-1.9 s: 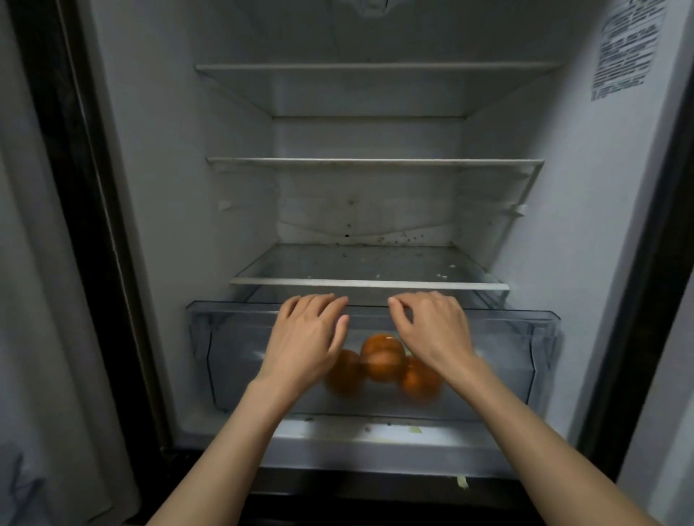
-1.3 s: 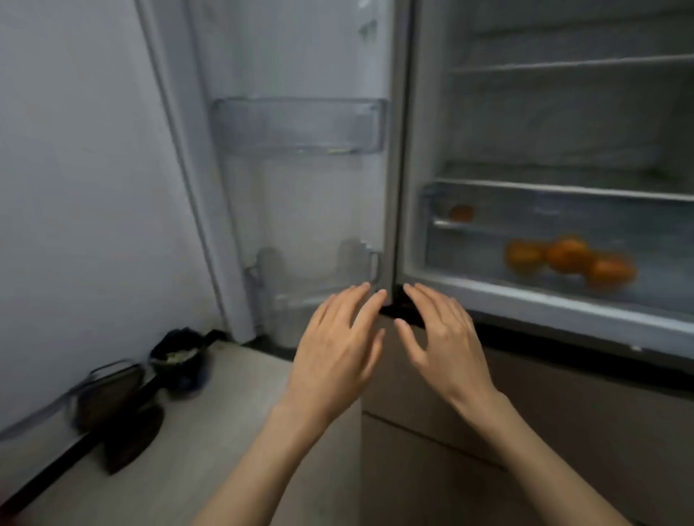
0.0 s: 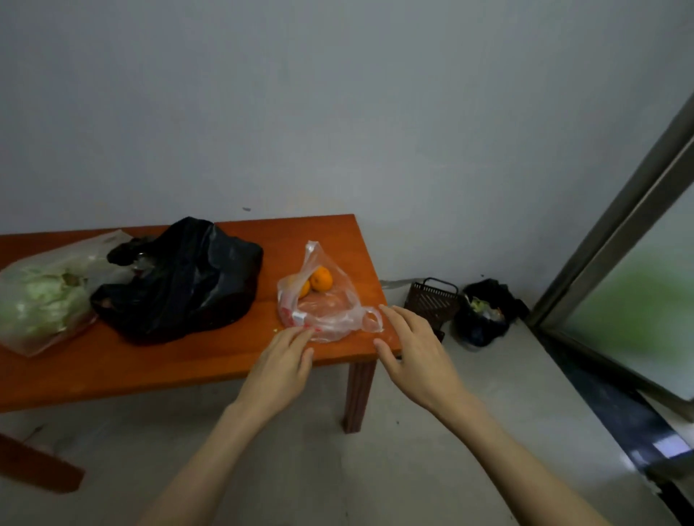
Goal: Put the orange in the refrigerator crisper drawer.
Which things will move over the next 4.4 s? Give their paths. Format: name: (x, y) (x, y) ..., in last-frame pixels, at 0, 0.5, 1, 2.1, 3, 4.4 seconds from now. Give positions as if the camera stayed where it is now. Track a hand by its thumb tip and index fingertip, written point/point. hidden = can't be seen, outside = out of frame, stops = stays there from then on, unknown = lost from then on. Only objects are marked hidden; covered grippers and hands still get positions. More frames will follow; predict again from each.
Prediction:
orange: (300, 287) (300, 287) (303, 290) (307, 300) outside hidden
orange: (321, 279) (321, 279) (318, 274) (332, 292) outside hidden
pink translucent plastic bag: (322, 302) (310, 288) (312, 294) (318, 297) stops
left hand: (310, 348)/(311, 329) (312, 293)/(320, 283) (300, 286)/(302, 269) (306, 295)/(308, 274) outside unknown
right hand: (373, 337)/(380, 301) (332, 287)/(329, 273) (320, 277)/(319, 260) (320, 289)/(341, 279) outside unknown

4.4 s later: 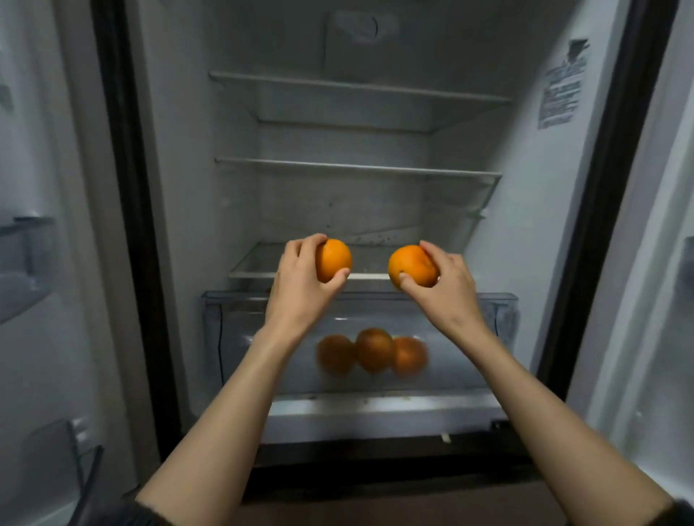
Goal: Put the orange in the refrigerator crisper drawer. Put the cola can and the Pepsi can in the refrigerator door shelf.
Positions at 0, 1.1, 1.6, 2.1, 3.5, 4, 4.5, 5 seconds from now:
orange: (332, 260) (296, 354) (296, 354) hidden hidden hidden hidden hidden
clear crisper drawer: (360, 342) (360, 342) (366, 336) (359, 313) hidden hidden hidden hidden
left hand: (346, 271)/(325, 236) (340, 274)/(330, 296) (336, 343)/(338, 302) (337, 324)/(327, 292) unknown
right hand: (401, 276)/(421, 239) (401, 284)/(399, 297) (396, 344)/(396, 303) (382, 322)/(386, 286) unknown

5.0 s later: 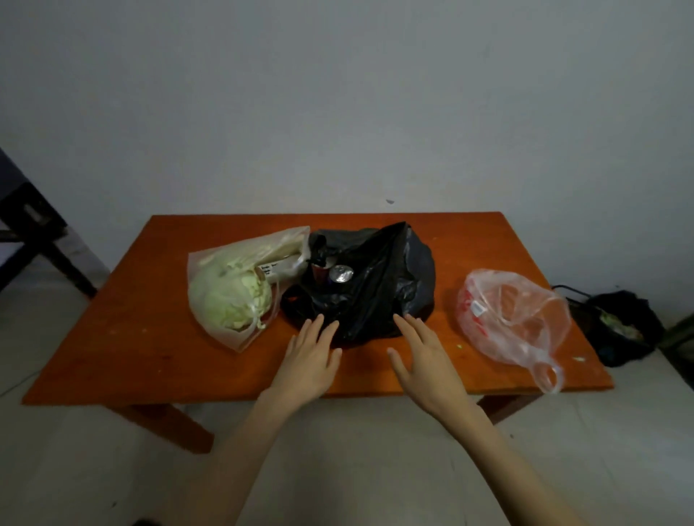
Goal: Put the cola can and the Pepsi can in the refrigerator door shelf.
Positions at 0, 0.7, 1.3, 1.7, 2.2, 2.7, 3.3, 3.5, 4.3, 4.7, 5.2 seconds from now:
red cola can: hidden (350, 281) (350, 281) (350, 281) (350, 281) (352, 296) (373, 246) (397, 273) hidden hidden hidden
red cola can: hidden hidden (383, 292) (383, 292) (383, 292) (381, 292) (425, 274) (469, 314) hidden hidden hidden
left hand: (339, 343)/(335, 313) (350, 305)/(353, 305) (352, 284)/(361, 278) (373, 250)/(375, 215) (366, 258)/(372, 240) (356, 314)/(364, 285) (386, 251)/(380, 216) (410, 281)/(412, 241) unknown
right hand: (388, 345)/(395, 310) (362, 237)/(371, 215) (396, 263)/(411, 255) (392, 306)/(415, 286) (392, 303)/(405, 284) (372, 300)/(388, 277) (412, 273)/(450, 250) (455, 309)/(505, 286) unknown

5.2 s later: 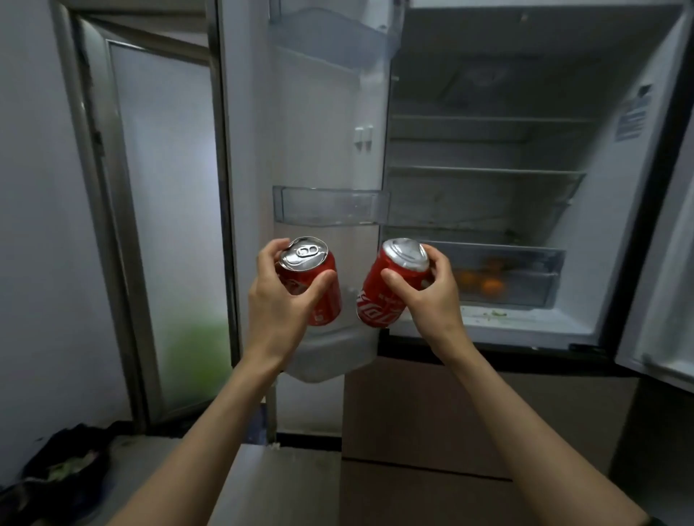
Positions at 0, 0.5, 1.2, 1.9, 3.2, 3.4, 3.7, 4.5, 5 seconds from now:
red cola can: (310, 281) (330, 303) (314, 328) stops
red cola can: (393, 282) (362, 295) (354, 319) stops
left hand: (332, 279)/(293, 240) (348, 292)/(316, 265) (332, 304)/(299, 292) (343, 296)/(312, 279) unknown
right hand: (382, 273)/(412, 244) (352, 287)/(369, 261) (349, 310)/(353, 285) (360, 300)/(360, 268) unknown

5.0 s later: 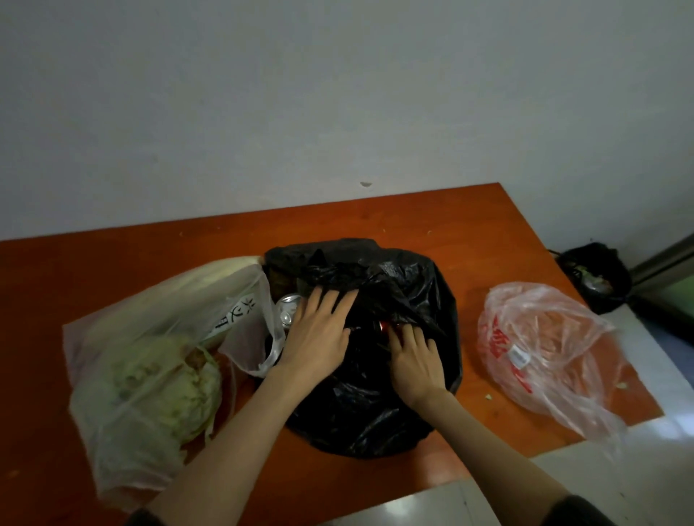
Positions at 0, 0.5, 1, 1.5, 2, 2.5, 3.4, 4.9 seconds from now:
blue Pepsi can: hidden hidden (338, 355) (333, 367) (326, 371) (388, 375) hidden hidden
red cola can: (384, 328) (389, 333) (389, 346) (389, 359) (389, 374) (462, 411) hidden hidden
left hand: (348, 321)/(354, 280) (347, 326)/(353, 285) (343, 360)/(349, 316) (339, 417)/(342, 373) (326, 424)/(336, 369) (405, 415)/(408, 346) unknown
right hand: (391, 355)/(394, 319) (396, 360)/(396, 335) (399, 402)/(400, 369) (399, 400)/(400, 362) (385, 409)/(403, 365) (452, 430)/(481, 376) unknown

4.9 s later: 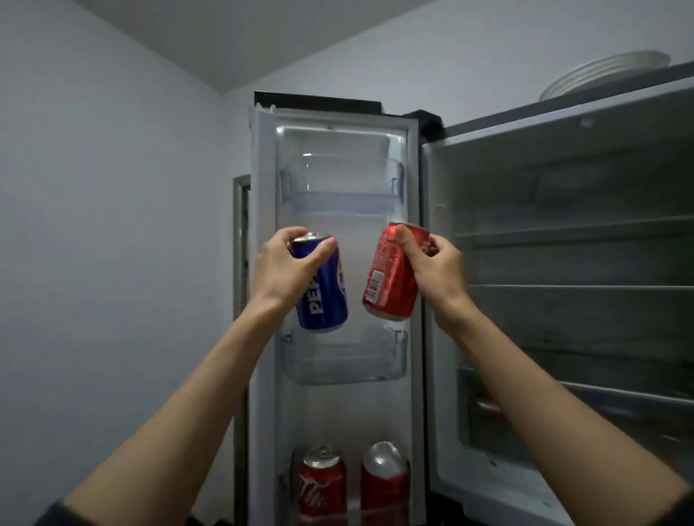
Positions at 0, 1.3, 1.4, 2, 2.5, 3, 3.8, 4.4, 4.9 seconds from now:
blue Pepsi can: (319, 282) (323, 322) (323, 322) (323, 322) hidden hidden hidden hidden hidden
red cola can: (395, 271) (371, 323) (371, 323) hidden hidden hidden hidden hidden hidden
left hand: (331, 240)/(308, 230) (340, 287)/(324, 264) (332, 288)/(317, 260) outside unknown
right hand: (393, 228)/(406, 237) (368, 291)/(388, 264) (364, 295)/(385, 258) outside unknown

